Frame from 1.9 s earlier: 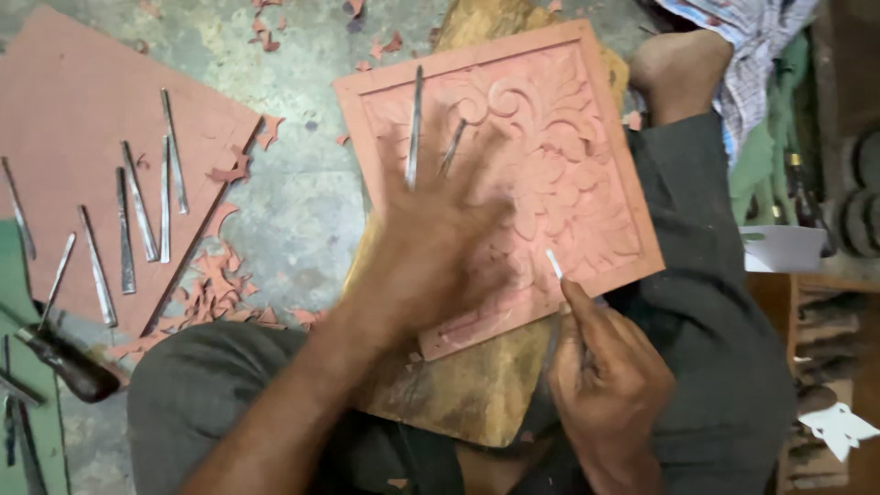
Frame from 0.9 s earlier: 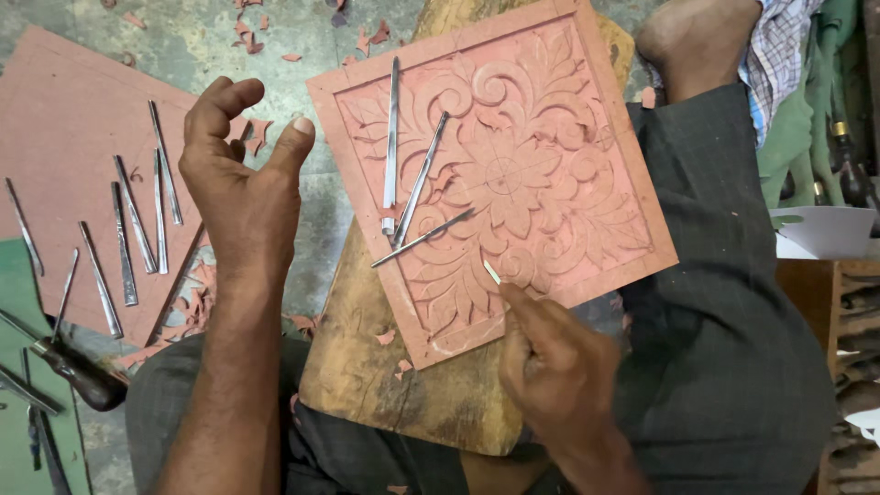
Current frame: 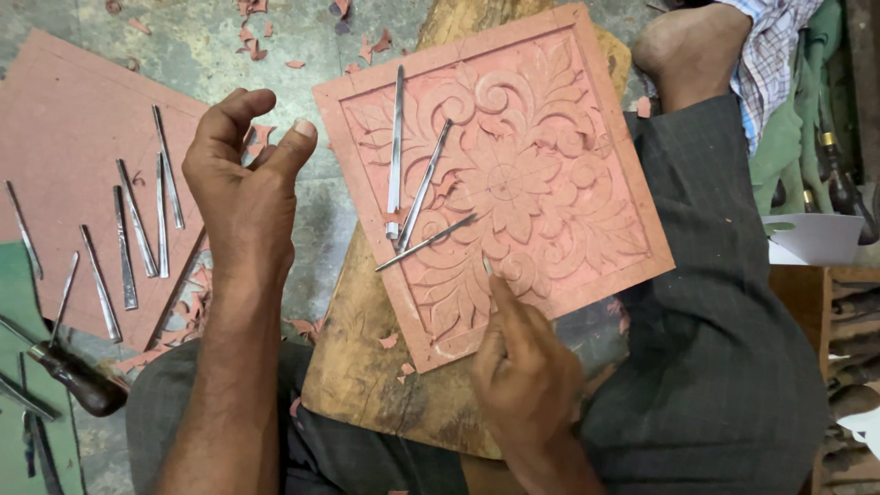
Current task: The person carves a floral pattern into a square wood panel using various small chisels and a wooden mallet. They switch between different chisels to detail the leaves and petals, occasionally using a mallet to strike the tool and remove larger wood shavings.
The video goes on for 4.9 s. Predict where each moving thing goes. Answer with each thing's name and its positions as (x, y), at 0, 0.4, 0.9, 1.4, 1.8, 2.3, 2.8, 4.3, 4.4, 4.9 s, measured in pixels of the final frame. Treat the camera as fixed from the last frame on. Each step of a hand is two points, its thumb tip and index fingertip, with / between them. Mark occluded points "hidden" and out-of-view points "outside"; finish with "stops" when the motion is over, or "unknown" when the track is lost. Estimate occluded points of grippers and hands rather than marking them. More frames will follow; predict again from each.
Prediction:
carved pink square panel: (496, 183) (496, 183) (496, 183) (496, 183) (496, 183) (496, 183) (486, 192) (482, 200) stops
small steel carving chisel: (491, 272) (501, 280) (504, 288) (501, 276) (556, 307) (500, 250) (444, 193) (470, 215) (470, 216) (477, 215)
left hand: (307, 130)/(274, 101) (305, 126)/(273, 97) (304, 128)/(274, 97) (301, 126)/(270, 97) (317, 133)/(290, 100) (504, 434)/(502, 392) (455, 197)/(447, 191) (477, 211)/(462, 205) (476, 212)/(461, 208) (485, 213)/(475, 205)
right hand: (499, 321)/(496, 277) (506, 292)/(496, 250) (505, 323)/(506, 293) (507, 311)/(512, 274) (571, 340)/(573, 304) (557, 385)/(558, 365) (597, 250)/(655, 200) (601, 236)/(641, 202) stops

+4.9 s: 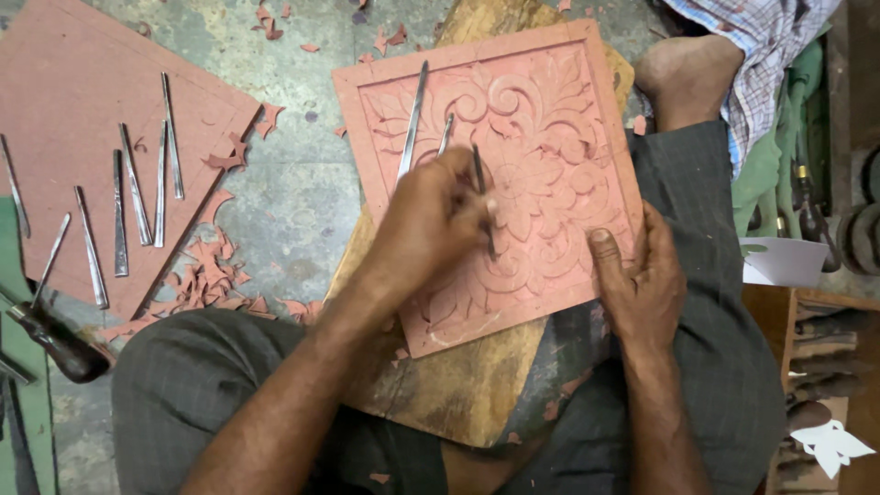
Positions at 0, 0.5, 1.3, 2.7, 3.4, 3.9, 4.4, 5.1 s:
small steel carving chisel: (484, 201) (482, 200) (483, 198) (516, 205) (519, 181) (502, 204) (495, 209) (504, 209)
left hand: (492, 199)/(483, 190) (488, 200)/(482, 191) (492, 197)/(484, 192) (514, 213)/(513, 207) (522, 199)/(514, 192) (502, 216)/(494, 201) (503, 223)/(489, 213) (506, 221)/(494, 214)

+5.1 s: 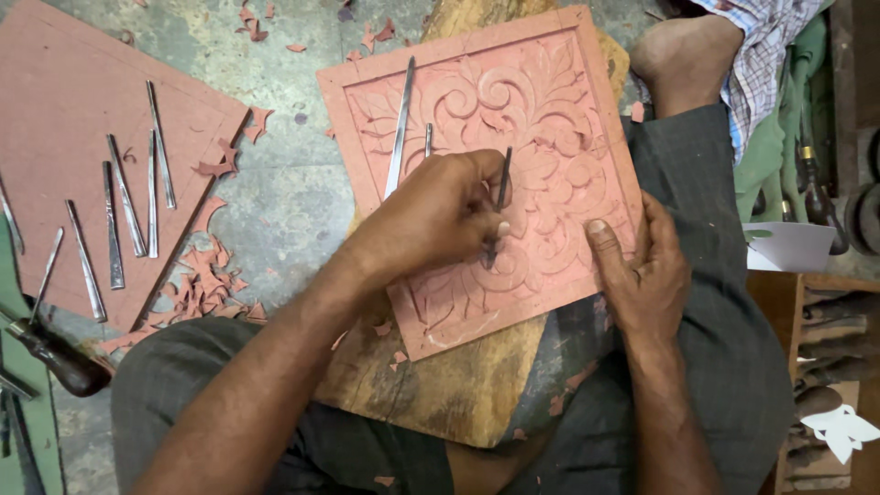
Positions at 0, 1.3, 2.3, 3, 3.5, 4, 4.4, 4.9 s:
small steel carving chisel: (500, 206) (504, 201) hidden (598, 256) (580, 242) (577, 239) (567, 229) (569, 241)
left hand: (502, 219)/(490, 212) (503, 217)/(500, 210) (444, 388)/(460, 376) (546, 322)/(552, 300) (550, 305)/(575, 249) (549, 313)/(572, 248) (549, 311)/(568, 250) (560, 319)/(572, 251)
right hand: (595, 223)/(636, 194) (594, 223)/(636, 194) (563, 361)/(554, 307) (607, 280)/(612, 257) (601, 271)/(598, 248) (597, 269)/(588, 241) (591, 262)/(583, 232) (581, 273)/(577, 251)

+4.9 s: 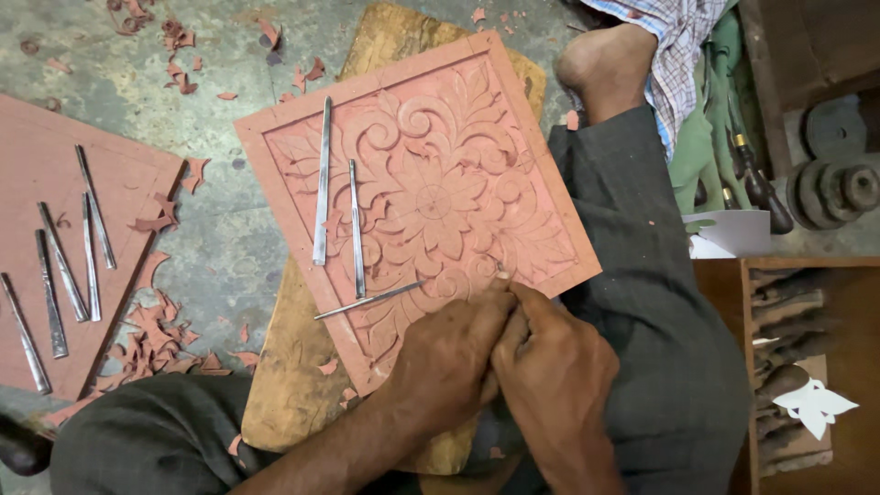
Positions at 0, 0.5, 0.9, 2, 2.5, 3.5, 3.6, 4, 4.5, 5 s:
small steel carving chisel: (503, 275) (503, 274) (531, 275) (506, 273) (529, 267) (511, 260) (513, 260) (521, 268) (517, 268) (535, 260)
left hand: (504, 354)/(504, 286) (497, 348)/(502, 289) (489, 338)/(494, 302) (487, 329)/(503, 295) (496, 340)/(515, 299) (493, 337)/(499, 315) (493, 337)/(495, 319) (495, 340)/(498, 326) (495, 339)/(496, 324) (497, 346)/(494, 338)
right hand: (518, 305)/(513, 284) (520, 301)/(514, 279) (534, 302)/(533, 279) (515, 303)/(513, 281) (550, 291)/(549, 264) (535, 283)/(529, 263) (537, 281)/(531, 260) (545, 295)/(539, 273) (541, 293)/(534, 272) (562, 283)/(554, 262)

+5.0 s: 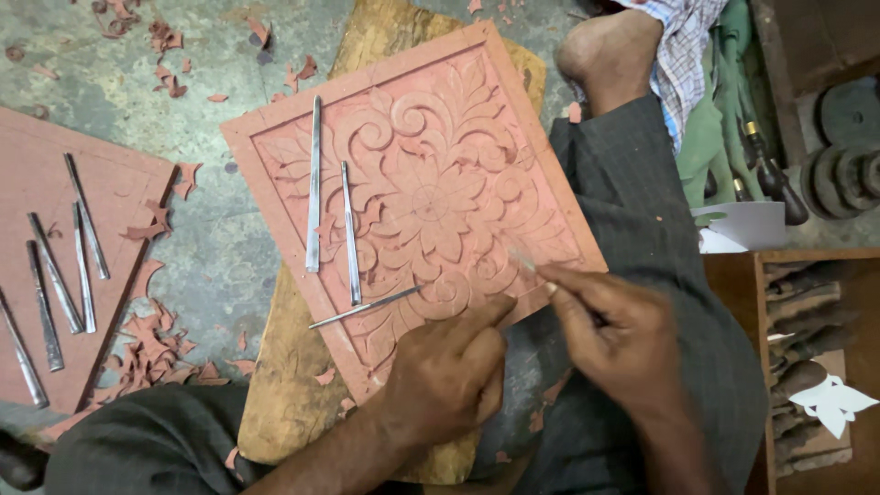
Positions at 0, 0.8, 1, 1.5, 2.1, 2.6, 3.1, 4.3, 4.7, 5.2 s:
carved pink square panel: (418, 206) (418, 206) (418, 206) (418, 206) (418, 206) (418, 206) (416, 221) (392, 231) (399, 248) (400, 274)
worn wooden board: (386, 252) (386, 252) (386, 252) (386, 252) (386, 252) (386, 252) (386, 252) (362, 227) (377, 239) (369, 246)
small steel carving chisel: (529, 265) (514, 278) (509, 264) (508, 257) (507, 261) (537, 162) (545, 156) (484, 319) (595, 207) (598, 290)
long wide steel chisel: (314, 184) (314, 184) (314, 184) (314, 184) (314, 184) (314, 184) (314, 184) (357, 128) (372, 145) (399, 170)
medium steel chisel: (351, 232) (351, 232) (351, 232) (351, 232) (351, 232) (351, 232) (351, 232) (335, 167) (348, 186) (368, 203)
thin steel chisel: (364, 308) (364, 308) (364, 308) (364, 308) (364, 308) (364, 308) (364, 308) (276, 204) (285, 220) (295, 225)
left hand: (492, 355)/(488, 347) (488, 343)/(483, 326) (491, 357)/(500, 320) (491, 351)/(496, 327) (493, 348)/(501, 315) (495, 349)/(498, 329) (326, 382)/(276, 369) (153, 160)/(128, 158) (93, 204)/(44, 190) (179, 191)/(98, 148)
right hand: (558, 288)/(549, 266) (530, 299)/(527, 275) (531, 293)/(529, 271) (537, 276)/(526, 254) (531, 288)/(526, 265) (579, 214)/(558, 180) (559, 171)/(553, 181) (496, 343)/(481, 345) (597, 231)/(586, 238) (595, 321)/(582, 330)

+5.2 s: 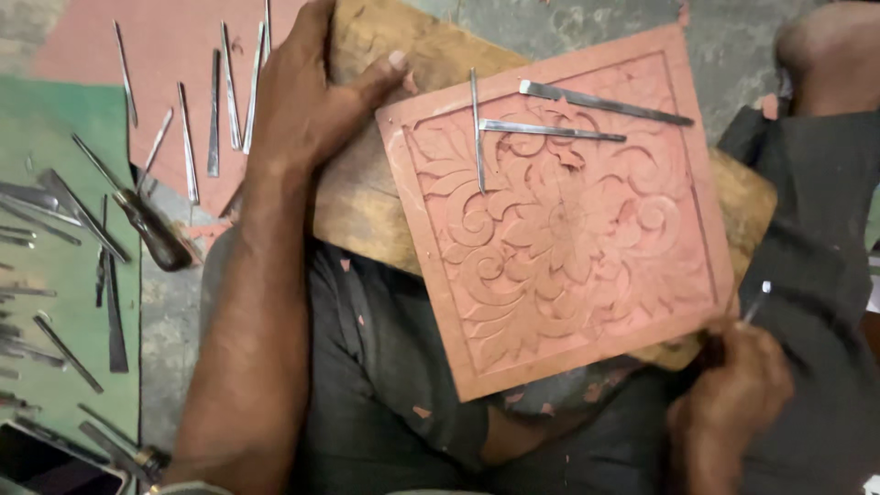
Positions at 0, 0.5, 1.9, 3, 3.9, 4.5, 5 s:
carved pink square panel: (557, 213) (566, 219) (531, 229) stops
worn wooden board: (529, 176) (518, 192) (485, 200) stops
small steel carving chisel: (756, 304) (651, 317) (487, 290) (477, 288) (488, 292) (499, 292) (487, 292)
long wide steel chisel: (605, 103) (615, 117) (577, 127) stops
medium steel chisel: (553, 131) (561, 136) (527, 142) stops
thin steel chisel: (477, 131) (489, 129) (456, 136) stops
left hand: (395, 63)/(339, 1) (298, 68)/(277, 55) (305, 83)/(286, 105) stops
right hand: (737, 334)/(716, 338) (692, 364)/(690, 329) (522, 333)/(502, 293) (514, 320)/(500, 290) (524, 318)/(501, 294) (543, 307)/(521, 285) (531, 312)/(503, 292)

